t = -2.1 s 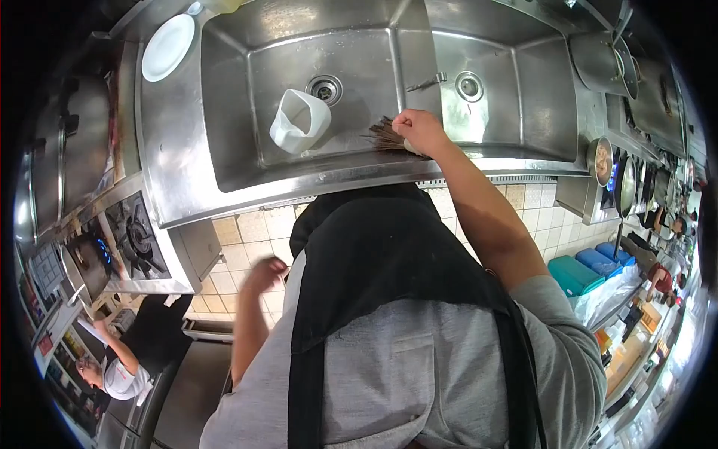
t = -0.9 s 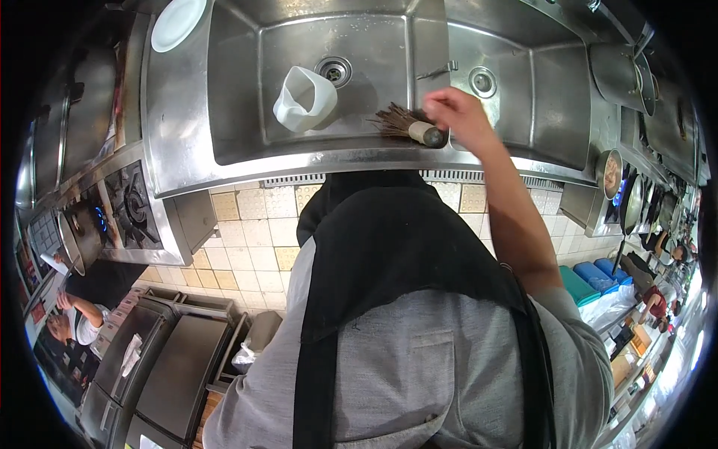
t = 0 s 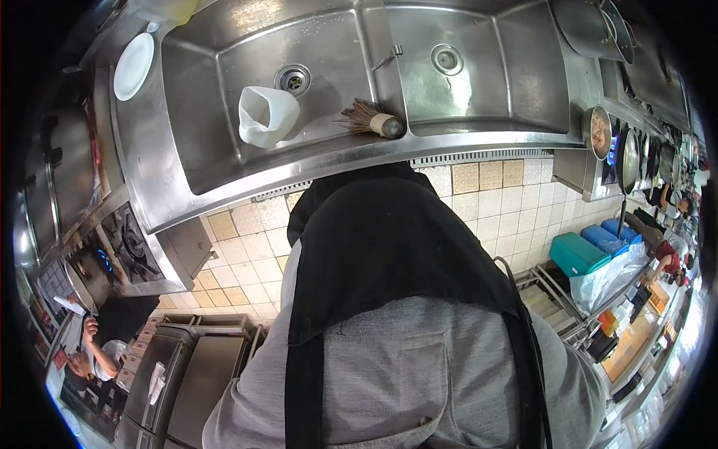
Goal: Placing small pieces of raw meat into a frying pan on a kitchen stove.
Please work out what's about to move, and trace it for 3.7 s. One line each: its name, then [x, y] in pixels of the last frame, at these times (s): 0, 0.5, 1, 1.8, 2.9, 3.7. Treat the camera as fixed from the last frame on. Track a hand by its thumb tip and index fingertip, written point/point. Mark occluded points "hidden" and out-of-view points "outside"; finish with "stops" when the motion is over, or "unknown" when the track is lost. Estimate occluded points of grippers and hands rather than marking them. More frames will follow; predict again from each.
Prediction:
right hand: [471, 260]/[470, 254] [467, 270]/[466, 265] [466, 279]/[465, 274] [450, 297]/[449, 294] [450, 300]/[449, 301] [521, 302]/[521, 303]

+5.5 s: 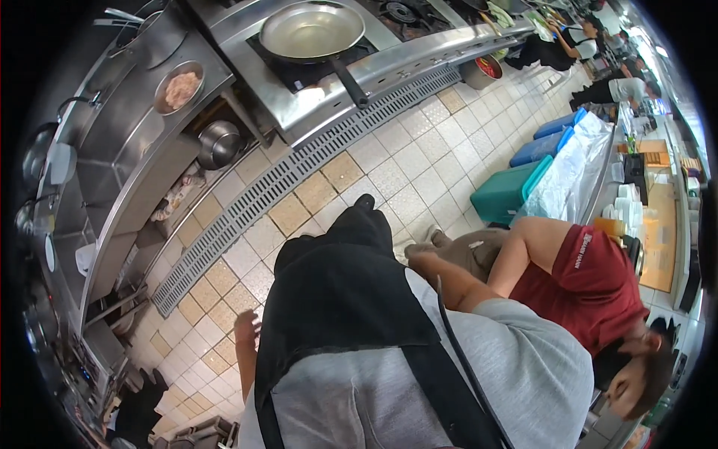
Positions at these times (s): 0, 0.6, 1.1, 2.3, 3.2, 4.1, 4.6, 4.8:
left hand: [251, 312]/[253, 310] [270, 333]/[270, 329] [251, 304]/[251, 299] [259, 306]/[257, 300] stops
right hand: [414, 278]/[411, 273] [397, 211]/[403, 213] [409, 210]/[417, 215] [403, 211]/[411, 214] [399, 212]/[408, 215] [399, 216]/[404, 215] [397, 207]/[402, 206] [396, 209]/[401, 208]

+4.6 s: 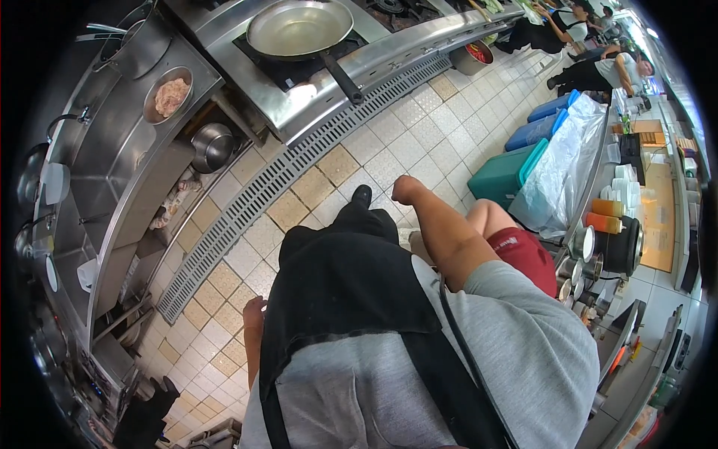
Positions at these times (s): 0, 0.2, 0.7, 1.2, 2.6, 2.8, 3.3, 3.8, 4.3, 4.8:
right hand: [394, 197]/[399, 196] [394, 199]/[399, 197] [393, 202]/[399, 198] [394, 202]/[400, 198] [352, 87]/[345, 95] [353, 83]/[347, 93] [348, 84]/[350, 93] stops

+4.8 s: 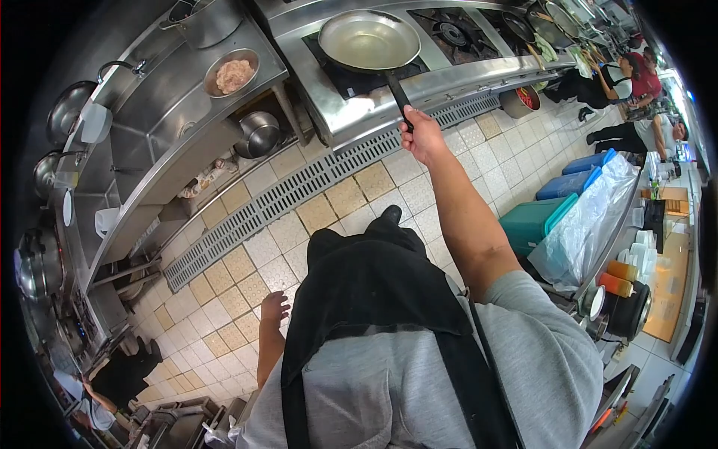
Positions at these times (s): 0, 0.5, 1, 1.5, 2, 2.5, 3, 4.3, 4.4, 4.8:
steel frying pan with black handle: [369, 42] [369, 56] stops
left hand: [284, 297]/[284, 292] [301, 257]/[301, 252] [329, 265]/[332, 261] [319, 265]/[320, 262] [282, 289]/[286, 288] [282, 289]/[285, 288] [283, 291]/[286, 291] [296, 295]/[298, 294] [303, 297]/[309, 298] [305, 299]/[308, 297]
right hand: [405, 108]/[407, 116] [398, 132]/[397, 140] [367, 245]/[365, 248] [394, 213]/[393, 215] [430, 231]/[429, 229] [430, 227]/[430, 228] [421, 224]/[433, 226] [424, 221]/[421, 219] [422, 224]/[420, 223] [420, 231]/[418, 226]

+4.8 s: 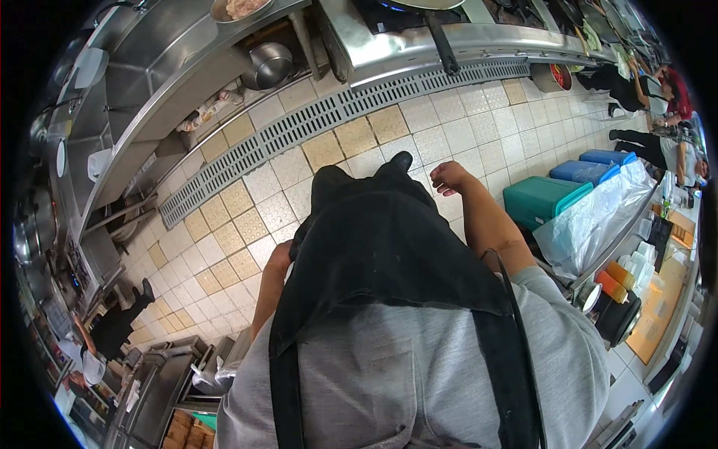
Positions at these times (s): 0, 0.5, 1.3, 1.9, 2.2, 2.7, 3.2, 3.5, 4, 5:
steel frying pan with black handle: [424, 2] [424, 2] [424, 2] [424, 2] outside outside outside stops
left hand: [305, 246]/[307, 243] [301, 224]/[303, 227] [294, 250]/[291, 255] [304, 237]/[303, 240] [323, 226]/[326, 225] [323, 213]/[320, 207] [310, 221]/[311, 217] [252, 204]/[258, 206] [196, 76]/[197, 73] [249, 17]/outside
right hand: [434, 184]/[432, 179] [428, 189]/[433, 195] [449, 188]/[451, 188] [468, 53]/[439, 63] [440, 54]/[437, 58] [451, 53]/[443, 58] [403, 20]/[405, 9] [299, 12]/outside [251, 10]/[254, 4] [264, 10]/[266, 9]

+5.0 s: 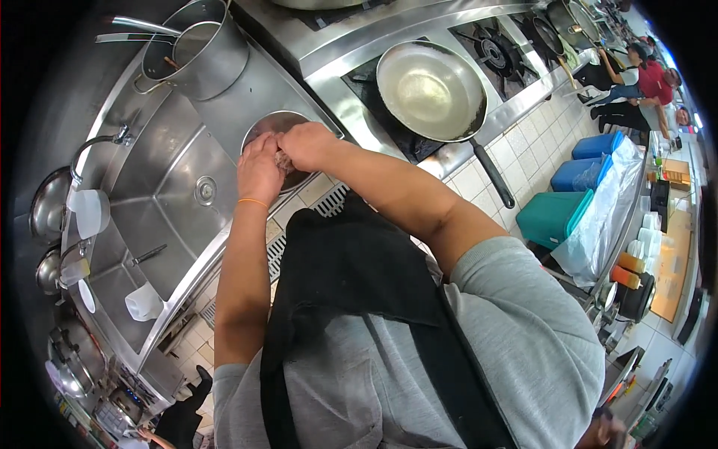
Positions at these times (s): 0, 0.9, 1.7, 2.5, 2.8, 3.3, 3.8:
small steel mixing bowl: [279, 150] [279, 153] [367, 264] [460, 377] [485, 372] [535, 352] [530, 364]
raw meat pieces: [283, 162] [269, 162] [351, 259] [462, 377] [484, 373] [534, 354] [529, 366]
left hand: [278, 163]/[278, 134] [260, 176]/[258, 169] [338, 274]/[357, 257] [446, 371]/[451, 368] [477, 368]/[478, 364] [527, 351]/[530, 343] [519, 370]/[525, 356]
right hand: [294, 155]/[293, 149] [280, 166]/[276, 143] [351, 258]/[358, 244] [452, 377]/[466, 370] [501, 398]/[502, 396] [528, 405]/[530, 407] [530, 406]/[531, 404]

